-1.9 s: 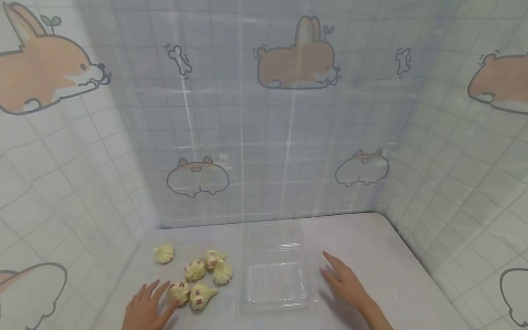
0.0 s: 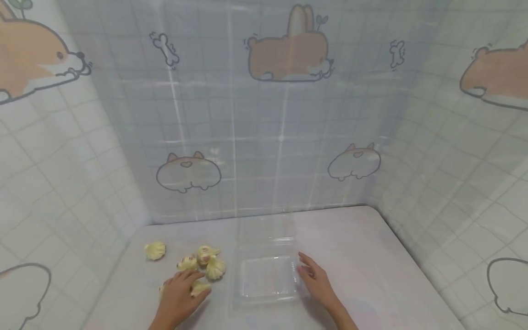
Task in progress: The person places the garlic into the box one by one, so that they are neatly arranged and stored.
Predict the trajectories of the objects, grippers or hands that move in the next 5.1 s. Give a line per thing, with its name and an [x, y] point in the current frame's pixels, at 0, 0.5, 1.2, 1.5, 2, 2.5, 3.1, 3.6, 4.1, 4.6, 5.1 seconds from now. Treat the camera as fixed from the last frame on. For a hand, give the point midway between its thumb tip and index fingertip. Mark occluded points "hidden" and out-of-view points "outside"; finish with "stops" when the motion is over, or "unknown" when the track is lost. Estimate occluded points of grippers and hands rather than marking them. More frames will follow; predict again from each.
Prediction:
garlic bulb: [199, 290] [199, 290] [199, 290] [199, 290] [206, 282] [220, 272] [239, 267] [252, 265] [260, 264] [269, 263] [277, 264]
left hand: [199, 287] [202, 289] [200, 291] [200, 289] [205, 281] [218, 270] [236, 264] [247, 263] [256, 260] [265, 258] [274, 259]

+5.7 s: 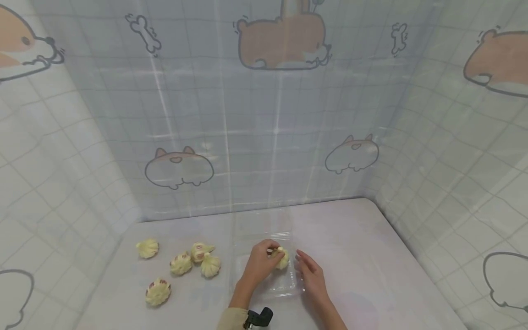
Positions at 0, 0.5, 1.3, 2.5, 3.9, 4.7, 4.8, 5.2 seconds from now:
left hand: [276, 253] [281, 252] [281, 252] [273, 249] [203, 250] [200, 257] stops

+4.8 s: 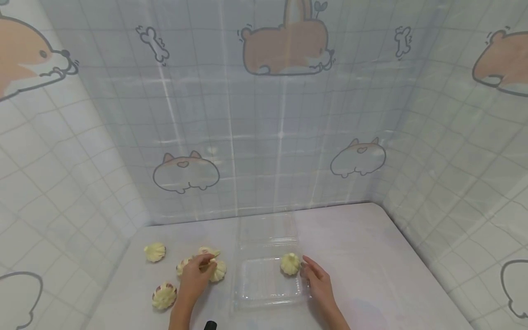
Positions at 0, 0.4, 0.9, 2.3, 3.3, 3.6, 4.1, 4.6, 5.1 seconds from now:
garlic bulb: [217, 270] [218, 269] [222, 262] [264, 267] [280, 279] [282, 281] [285, 283] [289, 284] [293, 285]
left hand: [206, 263] [207, 264] [211, 258] [255, 264] [272, 273] [275, 274] [279, 277] [284, 278] [288, 279]

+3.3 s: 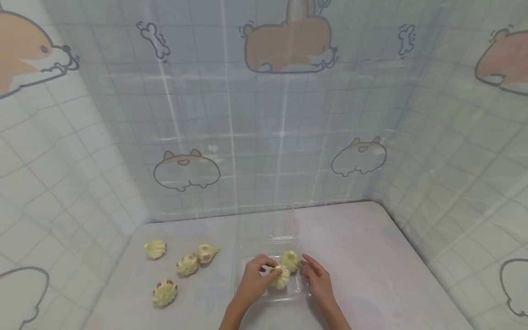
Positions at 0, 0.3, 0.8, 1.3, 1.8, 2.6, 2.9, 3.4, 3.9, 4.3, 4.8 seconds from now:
garlic bulb: [280, 277] [282, 279] [286, 281] [290, 282] stops
left hand: [273, 271] [276, 272] [280, 275] [285, 276] [289, 277] [289, 277] [289, 277] [286, 271] [278, 263] [257, 250] [228, 237]

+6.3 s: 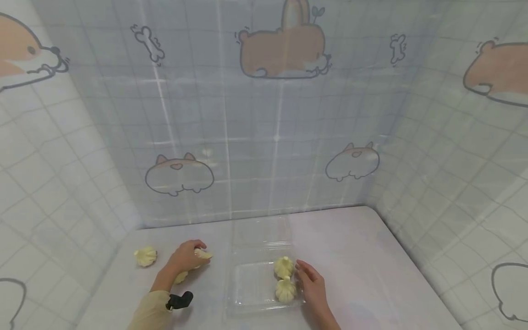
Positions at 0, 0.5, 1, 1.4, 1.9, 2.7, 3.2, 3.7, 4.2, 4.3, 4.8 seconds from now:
garlic bulb: [201, 257] [200, 255] [201, 247] [209, 243] [233, 247] [252, 260] [257, 264] [260, 266] stops
left hand: [200, 257] [198, 255] [198, 244] [207, 236] [229, 241] [246, 256] [251, 260] [254, 260] stops

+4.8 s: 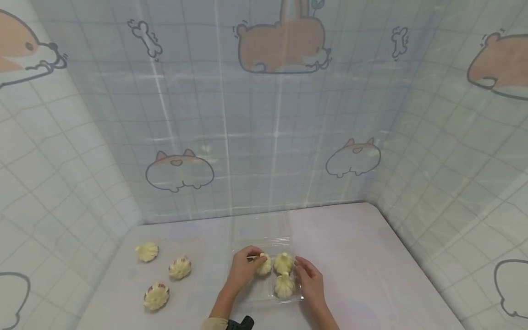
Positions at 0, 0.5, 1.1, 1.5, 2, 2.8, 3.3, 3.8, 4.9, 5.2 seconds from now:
left hand: [258, 258] [259, 258] [260, 258] [259, 259] [260, 258] [257, 254] [250, 254] [228, 253] [170, 255] [170, 256]

